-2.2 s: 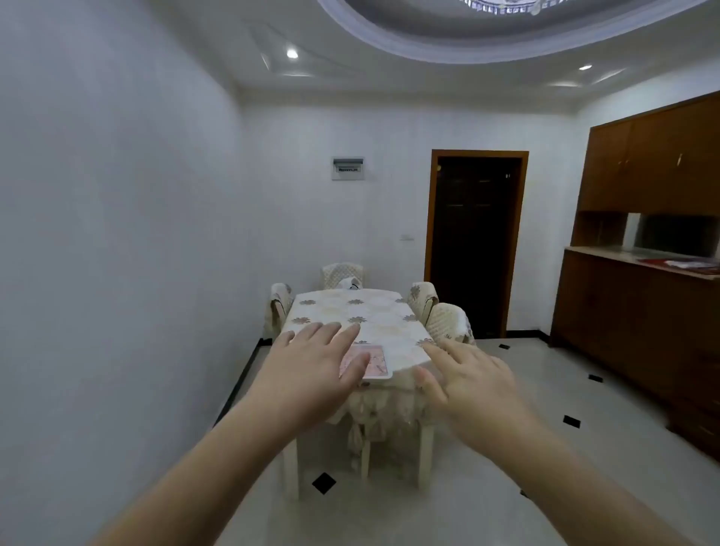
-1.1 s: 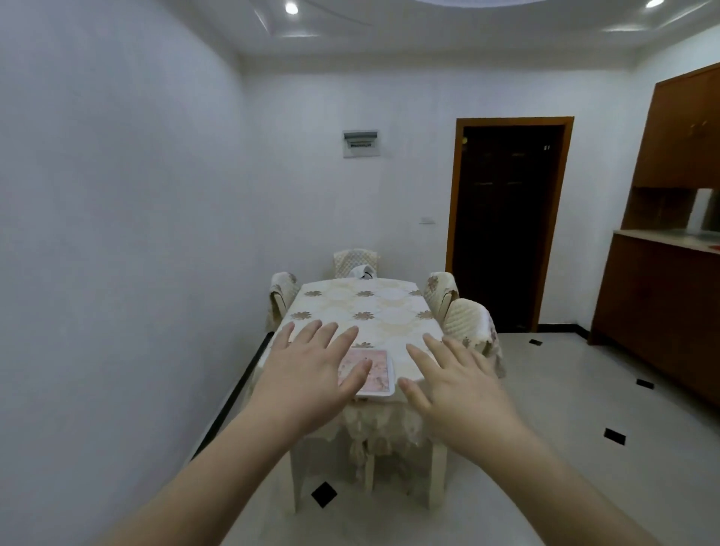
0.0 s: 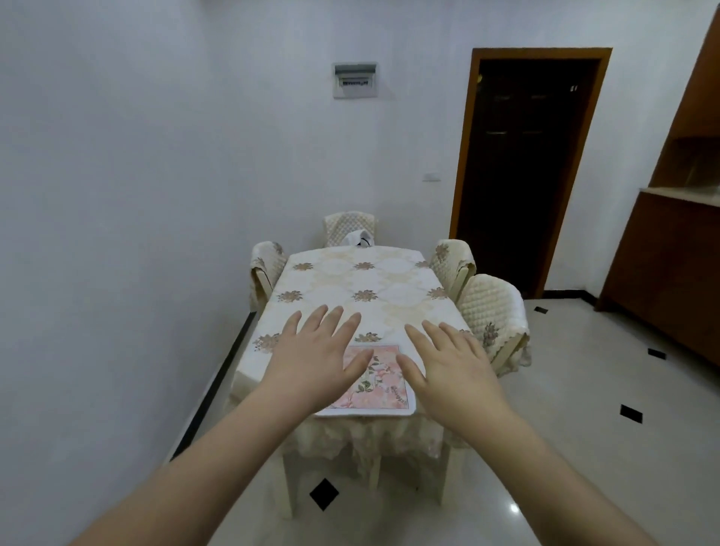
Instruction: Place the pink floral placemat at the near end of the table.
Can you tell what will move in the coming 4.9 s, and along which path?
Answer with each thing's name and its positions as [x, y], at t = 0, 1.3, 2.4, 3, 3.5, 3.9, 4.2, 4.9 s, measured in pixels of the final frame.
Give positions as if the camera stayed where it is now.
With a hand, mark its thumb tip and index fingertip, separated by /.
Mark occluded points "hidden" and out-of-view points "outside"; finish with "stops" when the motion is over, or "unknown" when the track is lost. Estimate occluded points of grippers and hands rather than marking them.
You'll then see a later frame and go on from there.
pink floral placemat: [366, 378] [366, 378] [366, 378] [362, 376] [359, 366] [360, 370] [374, 354] [480, 356]
left hand: [370, 345]/[359, 303] [344, 346]/[343, 328] [346, 382]/[343, 372] [341, 385]/[332, 371] [325, 364]/[318, 351] [325, 369]/[315, 355] [337, 350]/[332, 336] [436, 342]/[437, 320]
right hand: [399, 349]/[407, 315] [372, 329]/[378, 312] [375, 377]/[377, 363] [386, 375]/[395, 364] [399, 362]/[413, 351] [395, 366]/[405, 350] [413, 356]/[425, 339] [531, 375]/[548, 354]

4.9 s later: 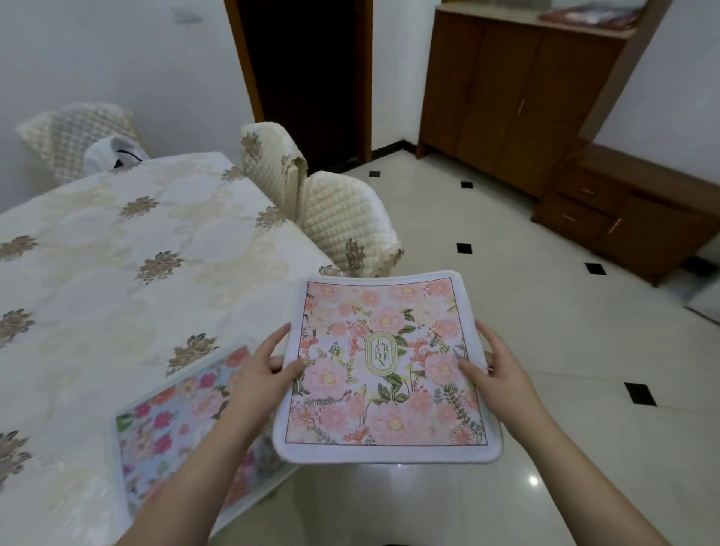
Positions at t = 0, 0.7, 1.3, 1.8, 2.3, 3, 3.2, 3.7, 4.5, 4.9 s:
pink floral placemat: [381, 357] [469, 310] [473, 251] [503, 212] [493, 180] [422, 152] [408, 150] [368, 147] [320, 213] [306, 244]
left hand: [305, 359]/[292, 321] [395, 300]/[388, 268] [411, 240]/[409, 213] [449, 206]/[445, 183] [448, 178]/[438, 162] [383, 157]/[375, 140] [373, 158]/[362, 142] [348, 162]/[330, 154] [328, 250]/[304, 258] [322, 280]/[302, 298]
right hand: [456, 357]/[471, 318] [539, 322]/[556, 290] [536, 264]/[552, 238] [556, 220]/[568, 201] [538, 182]/[543, 163] [458, 148]/[459, 133] [441, 144]/[439, 128] [389, 134]/[380, 121] [317, 181]/[297, 169] [294, 210]/[275, 205]

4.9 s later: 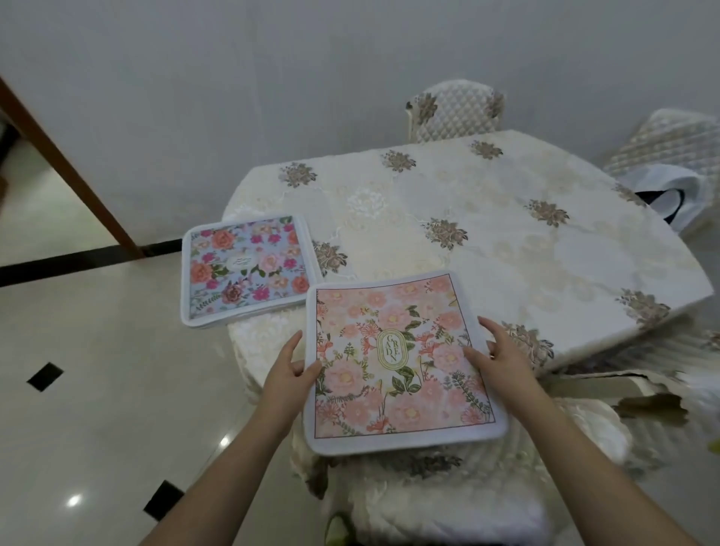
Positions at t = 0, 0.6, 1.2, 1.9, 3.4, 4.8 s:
left hand: [320, 360]/[303, 332] [340, 365]/[334, 356] [342, 369]/[328, 350] [339, 365]/[322, 349] [354, 325]/[334, 302] [388, 347]/[372, 323]
right hand: [463, 346]/[472, 318] [459, 331]/[460, 324] [459, 325]/[455, 319] [455, 324]/[458, 311] [410, 306]/[416, 282] [399, 352]/[395, 327]

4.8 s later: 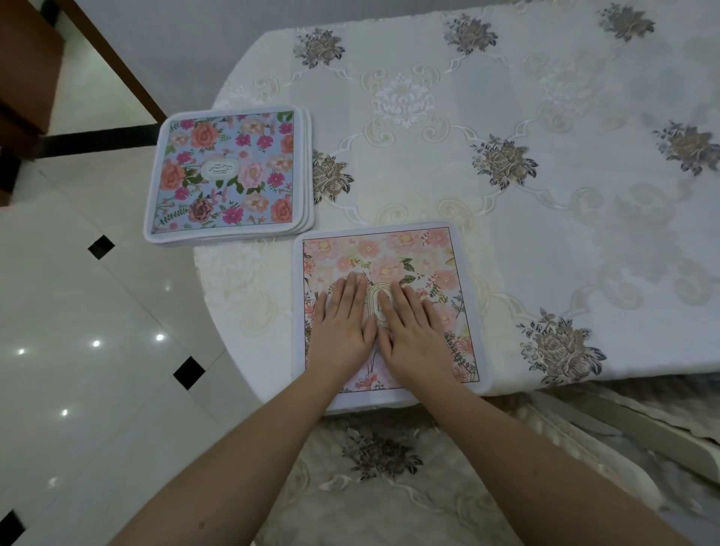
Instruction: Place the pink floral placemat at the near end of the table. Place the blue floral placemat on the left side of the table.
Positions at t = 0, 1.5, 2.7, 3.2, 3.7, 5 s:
left hand: [369, 313]/[359, 279] [313, 388]/[301, 355] outside outside outside outside
right hand: [380, 323]/[386, 289] [427, 357]/[432, 349] outside outside outside outside

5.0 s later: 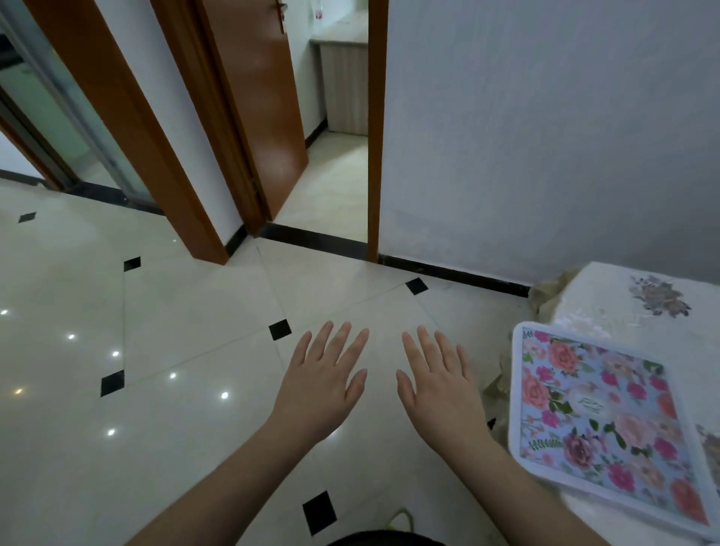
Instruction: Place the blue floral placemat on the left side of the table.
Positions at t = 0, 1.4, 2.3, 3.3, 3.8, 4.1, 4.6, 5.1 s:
blue floral placemat: [594, 409] [594, 409] [594, 409] [594, 409] [594, 409] [594, 409] [596, 393] [600, 386]
left hand: [365, 366]/[362, 323] [443, 243]/[456, 234] [579, 330]/[609, 327] [582, 367]/[621, 376] [579, 369]/[611, 364] [579, 363]/[609, 356] [611, 343]/[637, 331] [592, 328]/[617, 322]
right hand: [400, 367]/[409, 327] [466, 273]/[488, 261] [600, 360]/[638, 366] [583, 403]/[623, 430] [587, 432]/[634, 478] [592, 438]/[634, 483] [629, 459]/[661, 487] [626, 445]/[678, 462]

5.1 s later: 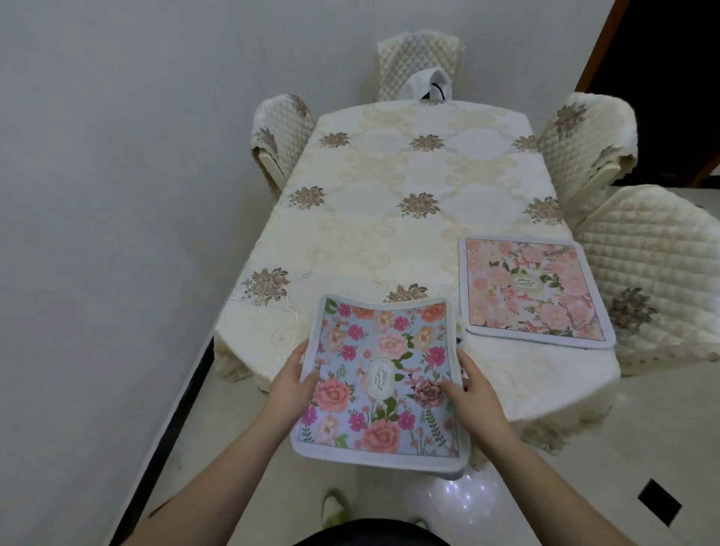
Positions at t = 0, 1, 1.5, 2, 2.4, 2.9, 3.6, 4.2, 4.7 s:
blue floral placemat: [381, 379] [122, 458] [22, 491] [73, 386] [95, 335] [118, 287] [167, 252] [228, 226] [261, 235]
left hand: [318, 369]/[309, 342] [38, 477]/[13, 457] outside outside [35, 345]/[6, 324] [69, 282]/[65, 266] [135, 231]/[139, 214] [207, 199]/[213, 184] [253, 203]/[265, 189]
right hand: [439, 380]/[444, 346] [194, 424]/[197, 378] [104, 444]/[108, 399] [142, 357]/[131, 330] [159, 311]/[160, 286] [170, 277]/[180, 255] [204, 260]/[228, 246] [257, 245]/[278, 235] [275, 260]/[298, 256]

